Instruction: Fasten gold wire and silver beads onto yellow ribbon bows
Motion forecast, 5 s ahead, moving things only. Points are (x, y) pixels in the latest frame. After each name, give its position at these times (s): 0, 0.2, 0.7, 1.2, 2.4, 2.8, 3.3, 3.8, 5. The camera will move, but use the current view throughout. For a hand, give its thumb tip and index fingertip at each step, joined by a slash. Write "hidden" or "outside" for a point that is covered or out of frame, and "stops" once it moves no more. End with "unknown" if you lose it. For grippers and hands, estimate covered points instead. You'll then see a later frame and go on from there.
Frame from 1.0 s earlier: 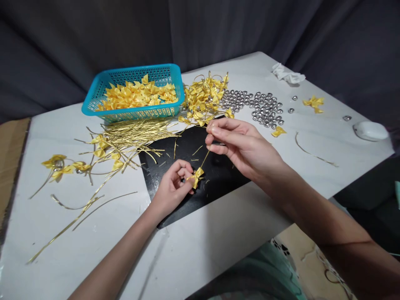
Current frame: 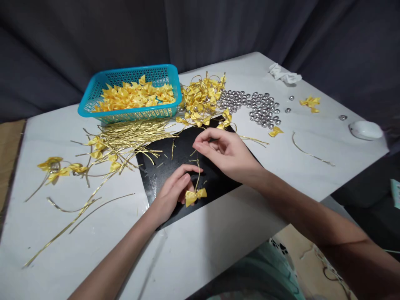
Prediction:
yellow ribbon bow with gold wire: (196, 196) (192, 199) (198, 197) (190, 169) (184, 166) (183, 166) (177, 163) (181, 171) (179, 165)
left hand: (190, 173)/(199, 173) (199, 178)/(203, 181) (197, 177)/(201, 178) (193, 170)/(186, 169) (186, 168)/(179, 168) (186, 169)/(178, 168) (176, 168)/(171, 163) (179, 174)/(173, 174) (180, 167)/(164, 159)
right hand: (194, 144)/(196, 148) (193, 142)/(196, 147) (190, 143)/(194, 147) (197, 139)/(202, 146) (191, 156)/(192, 167) (201, 144)/(194, 152) (183, 166)/(178, 174) (188, 168)/(187, 177) (179, 172)/(184, 176)

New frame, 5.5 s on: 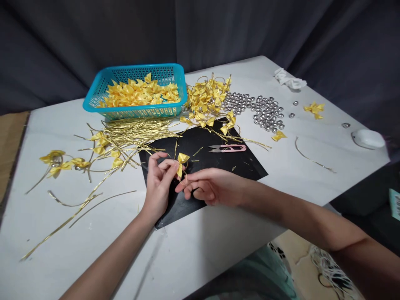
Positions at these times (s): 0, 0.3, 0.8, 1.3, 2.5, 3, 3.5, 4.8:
yellow ribbon bow with gold wire: (182, 163) (183, 163) (183, 163) (193, 163) (186, 161) (186, 161) (190, 175) (190, 180)
left hand: (180, 164)/(166, 157) (181, 164)/(167, 156) (184, 166)/(170, 157) (193, 170)/(188, 167) (186, 164)/(185, 167) (186, 163)/(185, 168) (196, 172)/(192, 177) (200, 180)/(197, 185)
right hand: (184, 176)/(178, 189) (183, 186)/(183, 189) (183, 173)/(187, 177) (211, 137)/(209, 142) (195, 164)/(192, 162) (191, 168)/(190, 167) (194, 169)/(192, 170) (197, 174)/(189, 178)

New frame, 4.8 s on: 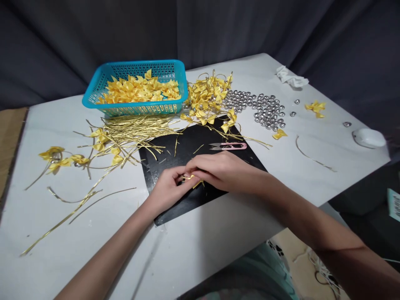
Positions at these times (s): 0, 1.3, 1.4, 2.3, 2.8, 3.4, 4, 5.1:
yellow ribbon bow with gold wire: (191, 178) (194, 175) (196, 174) (198, 177) (201, 176) (193, 173) (198, 171) (196, 170)
left hand: (200, 177)/(197, 183) (198, 174)/(194, 177) (197, 172)/(193, 176) (199, 177)/(194, 182) (200, 176)/(197, 180) (198, 173)/(195, 177) (196, 172)/(193, 177) (195, 170)/(191, 175)
right hand: (197, 171)/(189, 176) (194, 169)/(196, 171) (194, 166)/(196, 169) (198, 169)/(200, 173) (196, 166)/(201, 171) (193, 169)/(198, 170) (196, 161)/(198, 164) (197, 163)/(199, 168)

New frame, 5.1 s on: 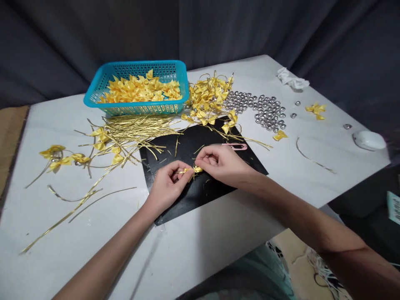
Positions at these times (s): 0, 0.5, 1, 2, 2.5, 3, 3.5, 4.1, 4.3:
yellow ribbon bow with gold wire: (196, 170) (190, 167) (190, 167) (189, 162) (192, 163) (195, 167) stops
left hand: (195, 170)/(192, 175) (192, 166)/(188, 171) (189, 165)/(186, 171) (189, 162)/(186, 167) (193, 164)/(189, 168) (194, 169)/(191, 175) (194, 170)/(191, 175) stops
right hand: (198, 163)/(200, 168) (197, 165)/(196, 170) (198, 161)/(197, 165) (200, 146)/(203, 147) (213, 128)/(218, 132) (213, 128)/(216, 132) (209, 133)/(210, 139) (207, 143)/(209, 144) (209, 144)/(208, 144)

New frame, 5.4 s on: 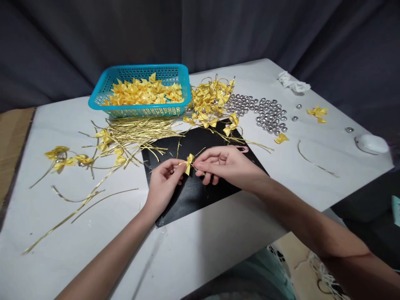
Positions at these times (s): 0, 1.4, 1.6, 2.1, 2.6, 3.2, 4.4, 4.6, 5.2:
yellow ribbon bow with gold wire: (189, 163) (189, 162) (191, 162) (186, 161) (188, 164) (188, 174) (189, 173) (191, 174) (199, 176)
left hand: (189, 164)/(187, 166) (189, 165)/(188, 167) (189, 165)/(188, 168) (188, 162)/(185, 165) (186, 165)/(185, 169) (195, 174)/(191, 177) (194, 170)/(191, 174) (195, 172)/(192, 176) (199, 177)/(195, 180)
right hand: (193, 167)/(193, 167) (186, 169)/(201, 166) (186, 169)/(201, 168) (190, 164)/(191, 166) (194, 164)/(193, 166) (196, 169)/(193, 170) (196, 168)/(195, 172) stops

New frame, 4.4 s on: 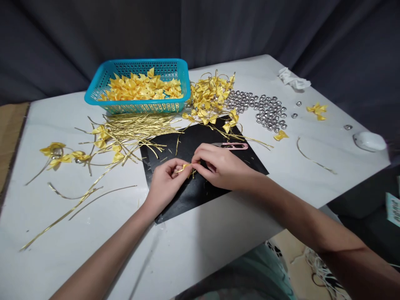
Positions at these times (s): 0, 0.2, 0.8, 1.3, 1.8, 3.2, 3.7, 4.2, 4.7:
yellow ribbon bow with gold wire: (189, 169) (190, 170) (199, 173) (194, 168) (187, 166) (187, 157) (182, 153) (184, 159) (185, 160)
left hand: (193, 166)/(190, 170) (194, 169)/(191, 173) (198, 173)/(194, 177) (195, 168)/(191, 172) (191, 163)/(189, 166) (189, 161)/(186, 162) (183, 154)/(181, 159) (184, 159)/(182, 164) (183, 162)/(182, 166)
right hand: (196, 164)/(195, 168) (198, 164)/(197, 168) (196, 165)/(196, 168) (199, 164)/(200, 168) (194, 165)/(191, 168) (188, 164)/(192, 159) (202, 156)/(197, 161) (207, 156)/(195, 138) (191, 163)/(194, 166)

